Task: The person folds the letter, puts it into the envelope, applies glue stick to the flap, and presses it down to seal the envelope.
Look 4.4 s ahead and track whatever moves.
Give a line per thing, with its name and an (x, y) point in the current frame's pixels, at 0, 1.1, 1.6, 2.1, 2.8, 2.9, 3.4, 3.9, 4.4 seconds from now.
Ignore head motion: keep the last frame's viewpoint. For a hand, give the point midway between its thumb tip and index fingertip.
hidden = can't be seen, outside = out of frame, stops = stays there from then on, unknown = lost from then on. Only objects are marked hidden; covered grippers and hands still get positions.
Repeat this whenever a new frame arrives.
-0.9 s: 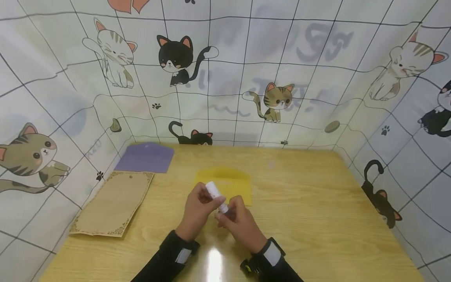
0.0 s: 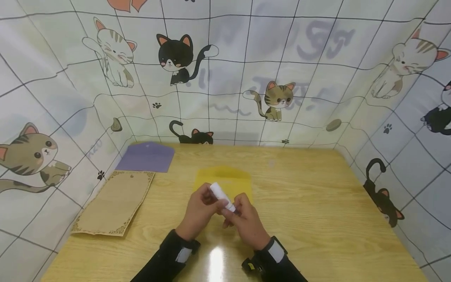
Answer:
white glue stick: (223, 197) (219, 196) (220, 197) (221, 197) (223, 197) (223, 198) (227, 195) (270, 185) hidden
left hand: (227, 198) (224, 195) (225, 196) (226, 198) (228, 198) (227, 198) (226, 197) (233, 207) unknown
right hand: (231, 210) (229, 213) (232, 211) (233, 209) (232, 211) (232, 211) (234, 198) (275, 182) unknown

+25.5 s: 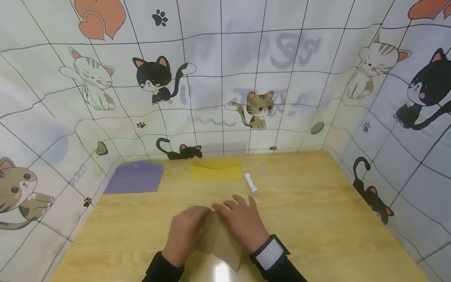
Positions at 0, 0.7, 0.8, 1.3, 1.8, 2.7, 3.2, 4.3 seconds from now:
brown letter paper with ornate border: (217, 237) (217, 238) (217, 238) (218, 235) (216, 232) (212, 219) (213, 219) (218, 224)
left hand: (210, 213) (211, 212) (211, 211) (213, 212) (206, 210) (194, 201) (196, 201) (213, 211)
right hand: (221, 211) (224, 214) (225, 215) (226, 209) (222, 211) (234, 203) (232, 201) (221, 211)

